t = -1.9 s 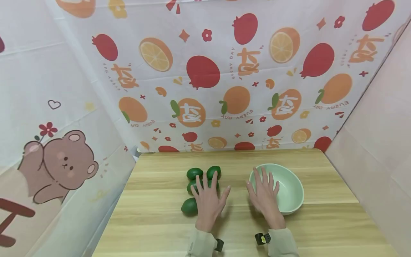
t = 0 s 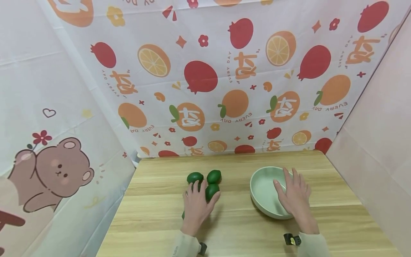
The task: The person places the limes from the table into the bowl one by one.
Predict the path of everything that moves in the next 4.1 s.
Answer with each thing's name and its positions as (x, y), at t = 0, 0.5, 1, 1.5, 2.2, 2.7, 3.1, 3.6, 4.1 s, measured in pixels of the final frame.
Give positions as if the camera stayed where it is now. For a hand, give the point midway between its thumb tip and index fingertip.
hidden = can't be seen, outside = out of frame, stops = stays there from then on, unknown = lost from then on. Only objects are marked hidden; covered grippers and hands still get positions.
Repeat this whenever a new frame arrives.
green lime: (185, 215) (185, 215) (185, 215) (185, 215) (197, 208) (196, 209) (196, 210) (202, 199) (210, 194)
left hand: (201, 187) (196, 191) (192, 195) (191, 201) (188, 213) (187, 214) (188, 213) (193, 203) (201, 197)
right hand: (270, 174) (277, 180) (281, 185) (284, 187) (289, 189) stops

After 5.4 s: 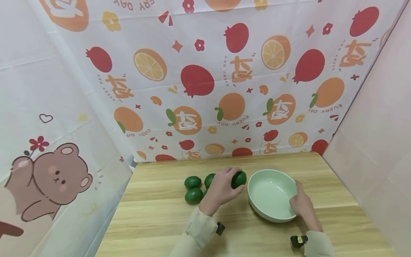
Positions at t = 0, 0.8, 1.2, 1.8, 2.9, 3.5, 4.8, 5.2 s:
green lime: (238, 179) (262, 186) (269, 188) (272, 191) (271, 196) (271, 196) (270, 195) (267, 195)
left hand: (233, 179) (256, 187) (263, 189) (266, 192) (264, 197) (264, 197) (265, 189) (257, 183)

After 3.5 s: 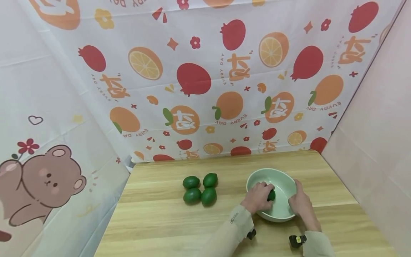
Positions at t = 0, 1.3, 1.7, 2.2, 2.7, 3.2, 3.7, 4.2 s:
left hand: (263, 196) (264, 188) (256, 183) (242, 178) (226, 175) (214, 178) (207, 181) (205, 185)

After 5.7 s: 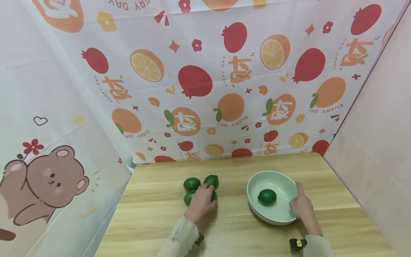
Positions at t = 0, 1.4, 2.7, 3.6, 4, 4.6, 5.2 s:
green lime: (212, 197) (216, 198) (229, 183) (240, 180) (247, 181) (256, 183) (264, 190)
left hand: (204, 196) (206, 199) (221, 183) (234, 180) (241, 181) (249, 184) (258, 191)

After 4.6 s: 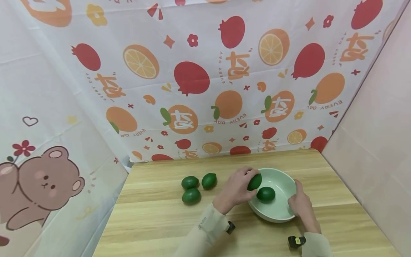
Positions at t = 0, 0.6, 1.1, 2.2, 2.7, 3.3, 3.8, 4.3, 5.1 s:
green lime: (254, 182) (262, 188) (267, 194) (271, 202) (270, 203) (272, 207) stops
left hand: (248, 183) (257, 189) (260, 196) (263, 204) (263, 206) (260, 205) (259, 200) (257, 190) (244, 180)

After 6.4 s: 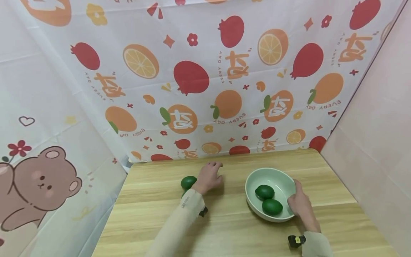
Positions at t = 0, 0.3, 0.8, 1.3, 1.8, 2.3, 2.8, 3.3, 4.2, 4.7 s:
green lime: (210, 180) (210, 180) (212, 176) (213, 178) (214, 181) (216, 184) (217, 185) (218, 181) (225, 173) (233, 172)
left hand: (211, 172) (207, 173) (205, 175) (205, 178) (206, 182) (206, 185) (208, 185) (211, 182) (218, 174) (227, 172)

